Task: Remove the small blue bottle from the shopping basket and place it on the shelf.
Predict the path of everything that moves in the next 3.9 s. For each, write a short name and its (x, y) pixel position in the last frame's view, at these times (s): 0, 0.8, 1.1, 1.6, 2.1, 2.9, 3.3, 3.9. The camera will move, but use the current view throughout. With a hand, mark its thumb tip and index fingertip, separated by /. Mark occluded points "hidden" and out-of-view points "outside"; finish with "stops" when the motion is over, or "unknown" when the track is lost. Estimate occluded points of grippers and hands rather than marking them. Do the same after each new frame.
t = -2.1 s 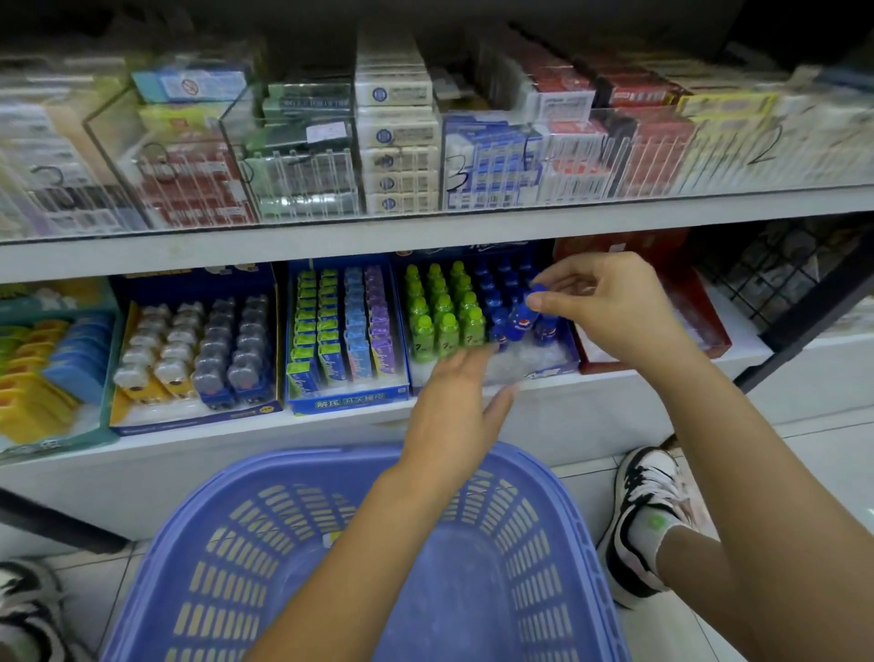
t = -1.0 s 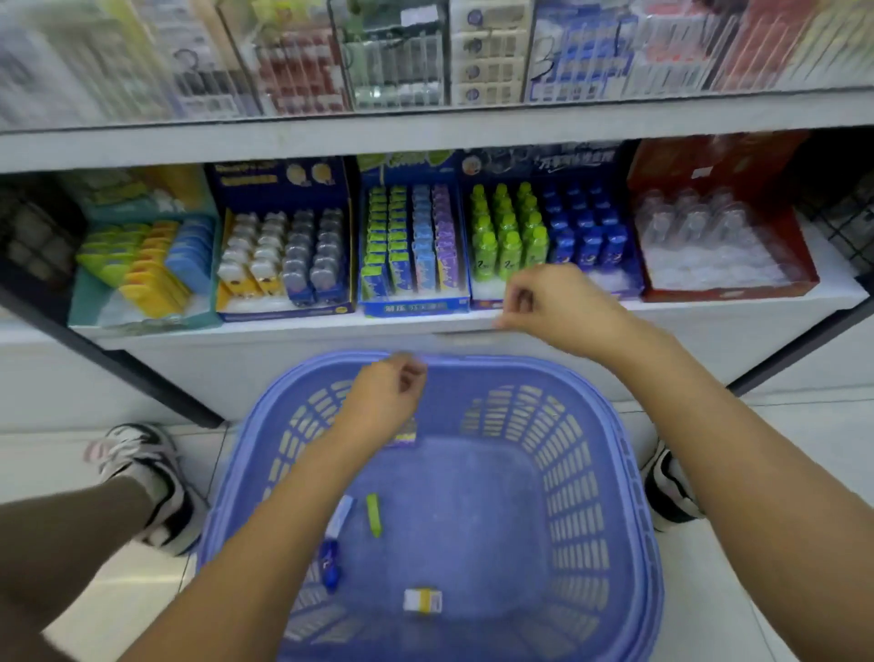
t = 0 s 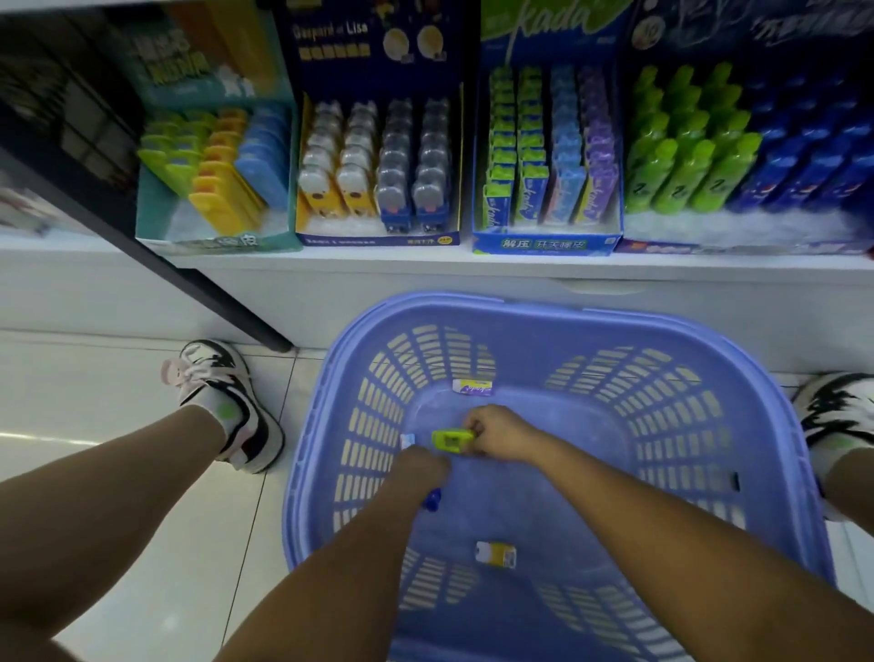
small blue bottle: (432, 498) (489, 356) (443, 345) (100, 328) (49, 331) (146, 300) (419, 253) outside
flat lime-green eraser: (452, 440) (553, 318) (578, 223) (121, 143) (158, 181) (162, 188) stops
left hand: (441, 460)/(437, 467) (542, 324)/(532, 329) (434, 253)/(472, 275) (159, 280)/(172, 277) (100, 305)/(120, 296) (178, 272)/(198, 267) (419, 263)/(452, 254) (773, 254)/(761, 213)
right hand: (466, 442)/(467, 442) (556, 306)/(539, 278) (573, 206)/(586, 169) (148, 144)/(138, 102) (161, 162)/(157, 148) (179, 234)/(187, 217) (447, 229)/(440, 210) outside

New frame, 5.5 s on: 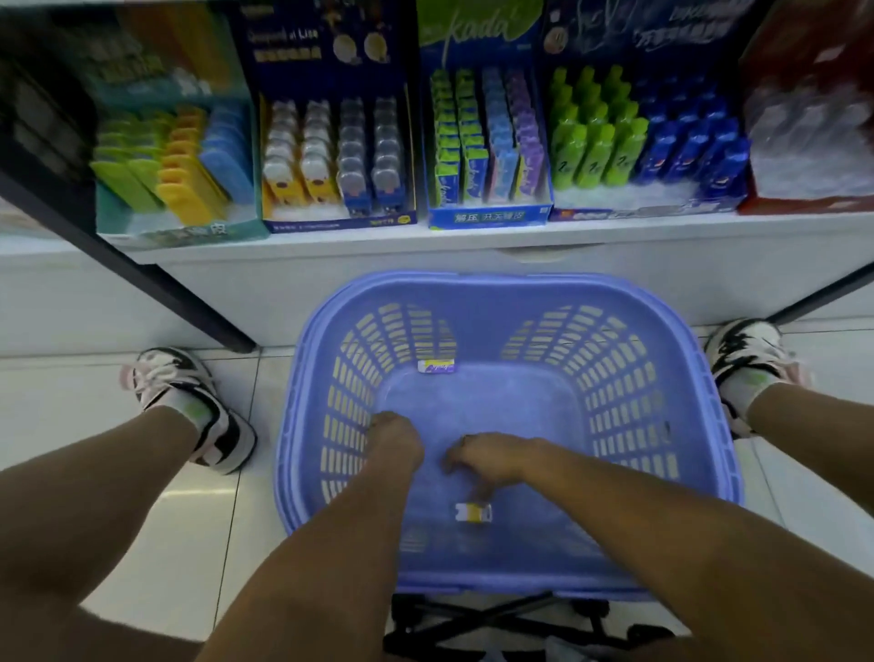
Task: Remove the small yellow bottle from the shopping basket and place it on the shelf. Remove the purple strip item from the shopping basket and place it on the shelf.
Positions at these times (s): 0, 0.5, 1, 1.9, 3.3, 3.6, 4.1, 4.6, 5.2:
small yellow bottle with white cap: (472, 512) (495, 483) (485, 339) (319, 181) (317, 195) stops
light blue and pink strip pack: hidden hidden (439, 370) (265, 285) (306, 266) (407, 235) (525, 166) (495, 191) (492, 191)
left hand: (402, 438)/(395, 435) (401, 415)/(403, 420) (463, 337)/(478, 353) (229, 254)/(279, 258) (286, 241)/(319, 232) (398, 230)/(410, 223) (499, 250)/(487, 192) (491, 246)/(493, 203) (433, 386)/(436, 357)
right hand: (471, 492)/(455, 463) (490, 481)/(478, 463) (499, 354)/(488, 328) (317, 164)/(304, 146) (310, 188)/(311, 169) (398, 216)/(395, 206) (542, 151)/(550, 136) (502, 169)/(501, 158) (513, 405)/(513, 391)

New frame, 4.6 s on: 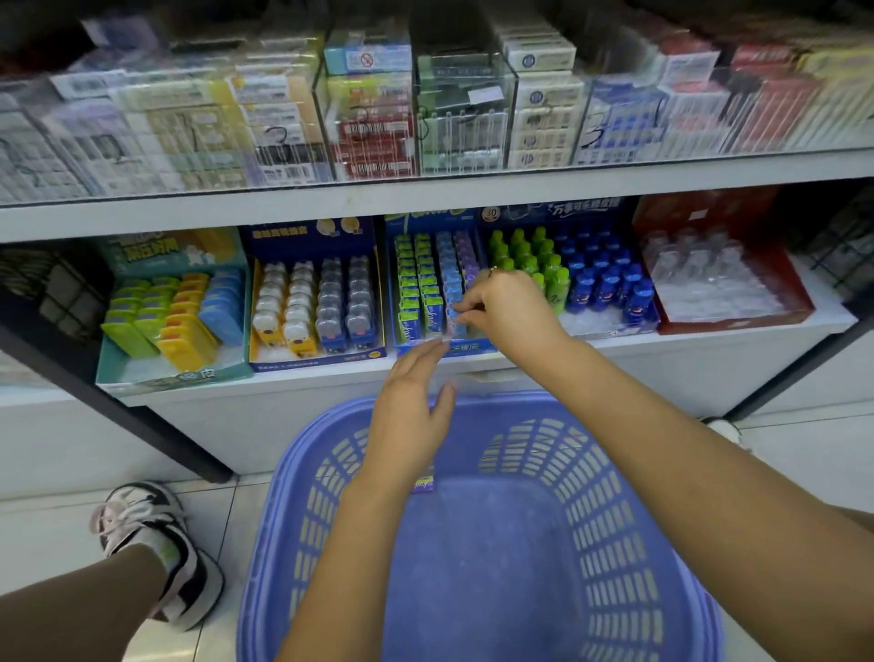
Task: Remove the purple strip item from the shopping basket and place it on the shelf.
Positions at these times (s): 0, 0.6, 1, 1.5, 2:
purple and yellow strip pack: (425, 482) (425, 482) (422, 486) (431, 500) (483, 382)
left hand: (451, 375)/(450, 338) (412, 506)/(415, 474) (418, 508)/(418, 481) (428, 506)/(430, 503) (473, 388)/(475, 379)
right hand: (455, 310)/(455, 300) (495, 521)/(495, 505) (499, 519)/(500, 495) (471, 491)/(474, 485) (492, 372)/(497, 364)

